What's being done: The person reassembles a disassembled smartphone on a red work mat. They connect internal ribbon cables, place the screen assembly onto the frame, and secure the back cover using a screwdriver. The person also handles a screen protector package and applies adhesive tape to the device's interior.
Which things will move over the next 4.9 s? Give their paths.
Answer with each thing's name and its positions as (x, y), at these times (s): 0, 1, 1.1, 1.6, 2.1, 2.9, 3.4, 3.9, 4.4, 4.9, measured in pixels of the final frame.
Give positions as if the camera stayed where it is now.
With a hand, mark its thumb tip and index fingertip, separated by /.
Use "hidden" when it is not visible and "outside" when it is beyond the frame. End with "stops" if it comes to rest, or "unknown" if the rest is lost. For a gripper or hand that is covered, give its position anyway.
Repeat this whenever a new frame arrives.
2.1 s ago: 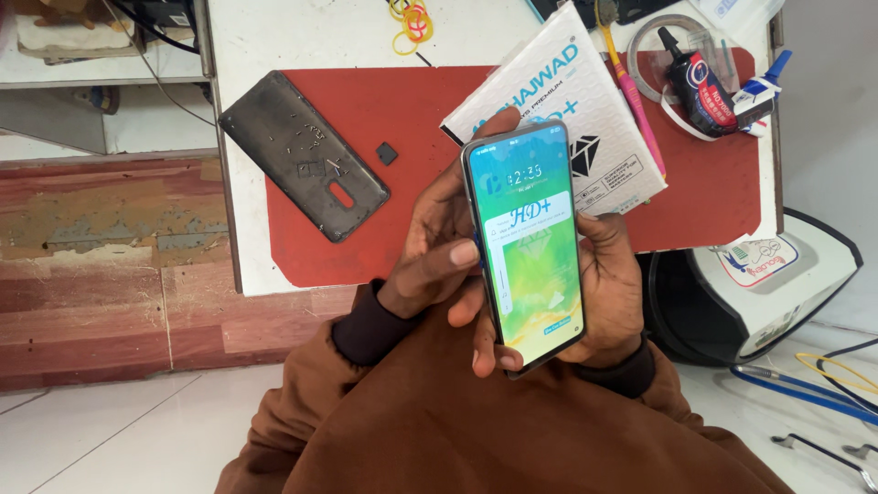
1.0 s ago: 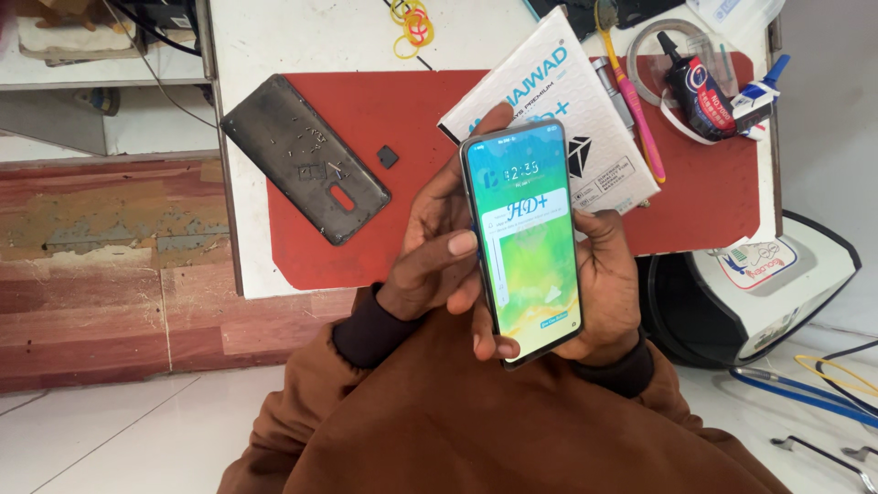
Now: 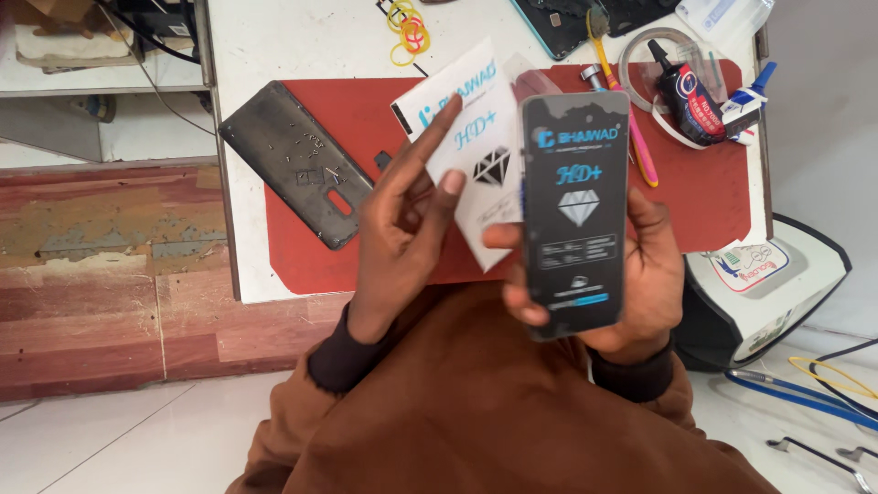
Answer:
smartphone with exposed back: (575, 214) (562, 242) (562, 242) (562, 240) (518, 162) (499, 189) (485, 176) (479, 182) (482, 170) (482, 170)
white screen protector package: (469, 151) (494, 105) (495, 107) (477, 118) (486, 190) (495, 187) (486, 176) (481, 181) (486, 172) (486, 172)
dark phone back cover: (300, 163) (300, 163) (300, 163) (300, 163) (300, 163) (300, 163) (300, 163) (317, 183) (323, 192) (324, 200)
left hand: (461, 177)/(451, 112) (556, 254)/(520, 142) (553, 251)/(521, 143) (505, 198)/(475, 102) (472, 200)/(418, 107) (471, 198)/(417, 92) (430, 185)/(410, 130) (312, 249)/(328, 136) (345, 244)/(320, 147) (370, 230)/(305, 161)
right hand: (637, 184)/(541, 171) (557, 225)/(529, 227) (558, 226)/(526, 226) (599, 198)/(520, 204) (509, 191)/(541, 127) (536, 192)/(555, 129) (514, 181)/(530, 125) (506, 183)/(521, 134) (483, 199)/(501, 153) (428, 186)/(422, 145)

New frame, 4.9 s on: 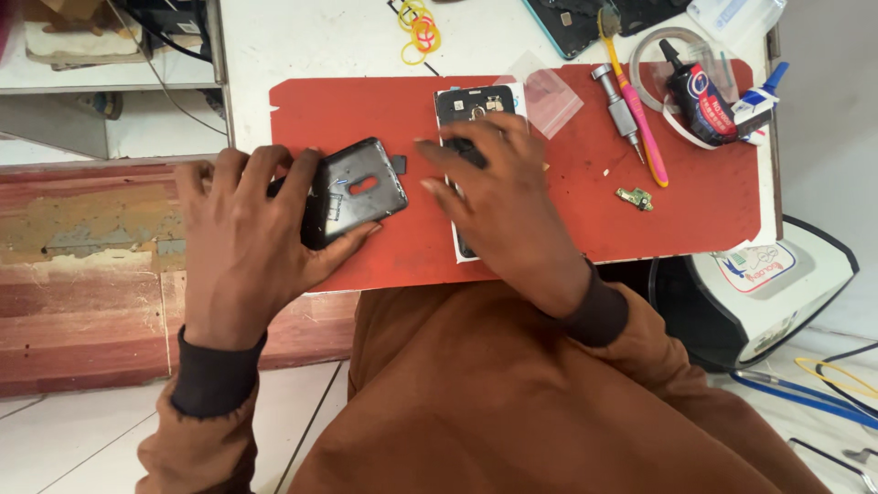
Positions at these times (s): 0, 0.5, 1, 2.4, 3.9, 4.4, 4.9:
dark phone back cover: (327, 200) (341, 205) (369, 194) stops
small black square piece: (399, 165) (473, 132) (542, 103) (501, 106) (504, 96) (508, 97) (520, 98)
left hand: (371, 230)/(308, 162) (383, 217)/(318, 153) (413, 199)/(347, 144) (500, 195)/(494, 173) (502, 197)/(500, 171) (501, 201)/(502, 177) (499, 203)/(502, 180)
right hand: (429, 186)/(423, 146) (434, 156)/(451, 143) (544, 104)/(544, 80) (503, 116)/(503, 89) (515, 96)/(517, 79) (511, 98)/(515, 83) (512, 98)/(513, 89)

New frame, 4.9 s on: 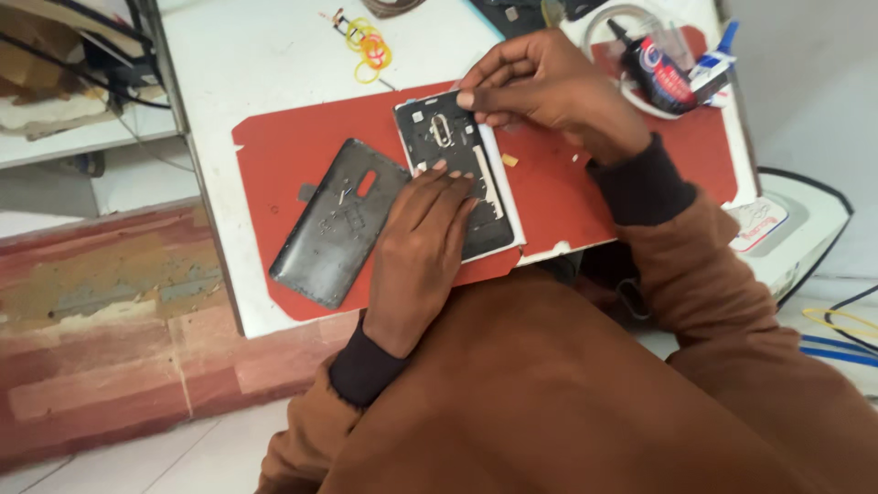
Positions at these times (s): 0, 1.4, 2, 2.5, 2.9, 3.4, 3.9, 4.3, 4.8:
small black square piece: (461, 99) (463, 105) (457, 102) (454, 101) (450, 101) stops
right hand: (467, 98)/(467, 87) (468, 96)/(471, 97) (461, 95)/(471, 99) (464, 113)/(457, 85) (464, 124)/(462, 106) (453, 118)/(467, 96) (454, 128)/(469, 106) (456, 120)/(453, 104) (457, 115)/(456, 100)

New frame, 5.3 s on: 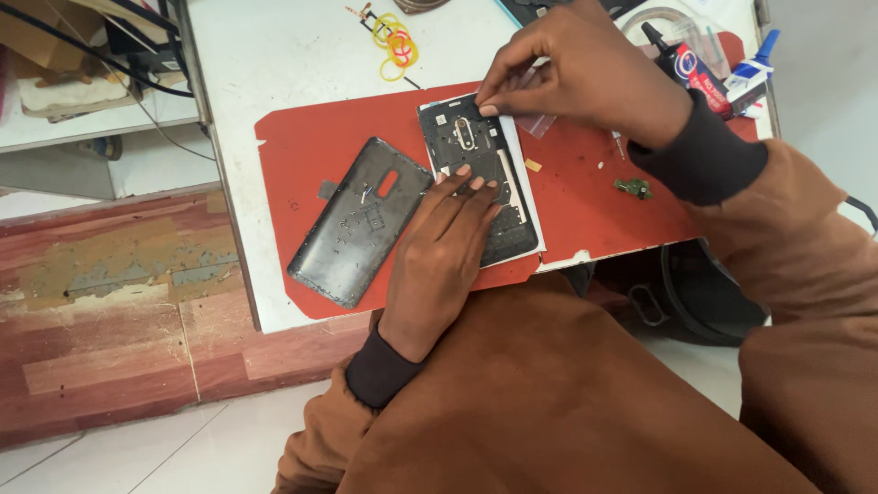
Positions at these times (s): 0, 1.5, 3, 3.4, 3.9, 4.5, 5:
silver precision screwdriver: hidden (611, 104) (598, 115) (590, 117) (536, 143) (426, 151) (397, 167)
left hand: (492, 213)/(492, 189) (435, 247)/(405, 178) (379, 178)/(381, 156) (384, 160)/(364, 144) (356, 104)/(344, 96) (303, 95)/(310, 96) (332, 104)/(335, 101)
right hand: (489, 113)/(492, 94) (609, 41)/(611, 20) (596, 124)/(609, 103) (595, 118)/(591, 108) (542, 155)/(549, 79) (417, 172)/(454, 84) (394, 191)/(409, 97)

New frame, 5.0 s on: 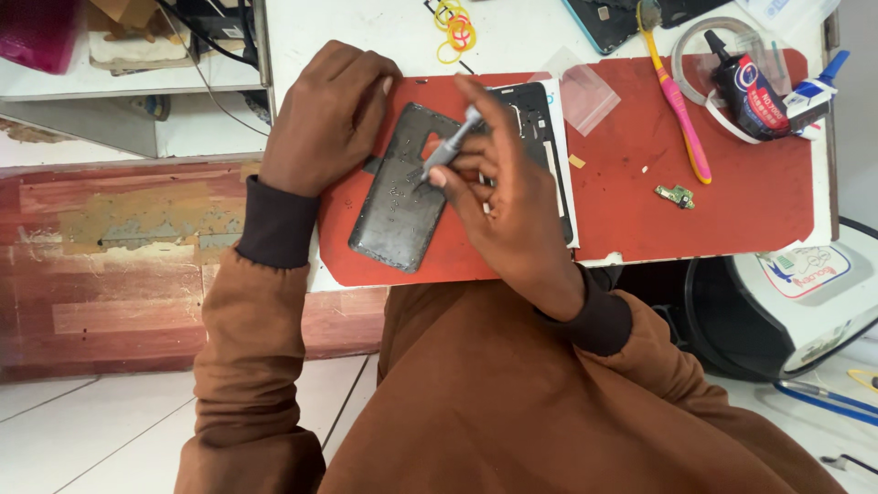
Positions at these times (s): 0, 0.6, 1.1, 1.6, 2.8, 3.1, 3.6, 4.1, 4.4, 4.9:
silver precision screwdriver: (447, 148) (434, 149) (441, 141) (449, 123) (477, 117) (479, 115) (481, 117) (519, 100) (499, 113) (539, 98)
left hand: (385, 81)/(389, 78) (384, 88)/(391, 79) (386, 88)/(390, 84) (388, 92)/(391, 88) (430, 157)/(421, 147) (424, 156)/(422, 144) (424, 158)/(420, 147) (420, 154)/(420, 148) (427, 158)/(426, 146) (428, 161)/(425, 151)
right hand: (437, 174)/(467, 81) (423, 169)/(457, 83) (432, 159)/(462, 77) (438, 139)/(469, 83) (470, 134)/(531, 53) (472, 134)/(537, 52) (475, 134)/(537, 54) (521, 110)/(577, 28) (500, 121)/(547, 40) (546, 105)/(603, 33)

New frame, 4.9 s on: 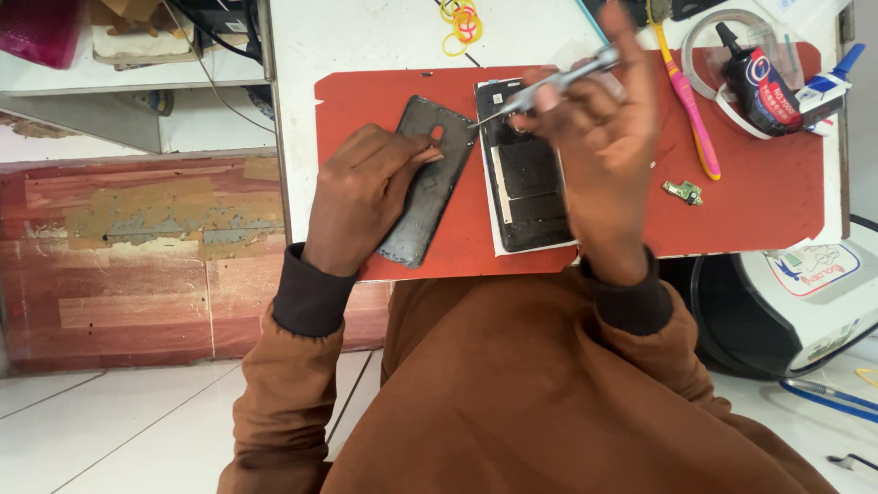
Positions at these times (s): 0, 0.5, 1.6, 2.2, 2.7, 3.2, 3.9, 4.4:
silver precision screwdriver: (543, 89) (628, 92) (621, 96) (628, 102) (628, 105) (592, 114) (582, 124) (591, 122)
left hand: (431, 154)/(427, 144) (432, 154)/(426, 147) (428, 151)/(423, 145) (427, 153)/(421, 144) (424, 159)/(420, 149) (423, 157)/(419, 146) (427, 158)/(422, 150) (483, 158)/(482, 146)
right hand: (551, 96)/(611, 22) (627, 90)/(703, 37) (618, 98)/(690, 43) (621, 96)/(697, 40) (619, 108)/(697, 35) (617, 122)/(620, 64) (619, 142)/(597, 76) (629, 139)/(601, 68)

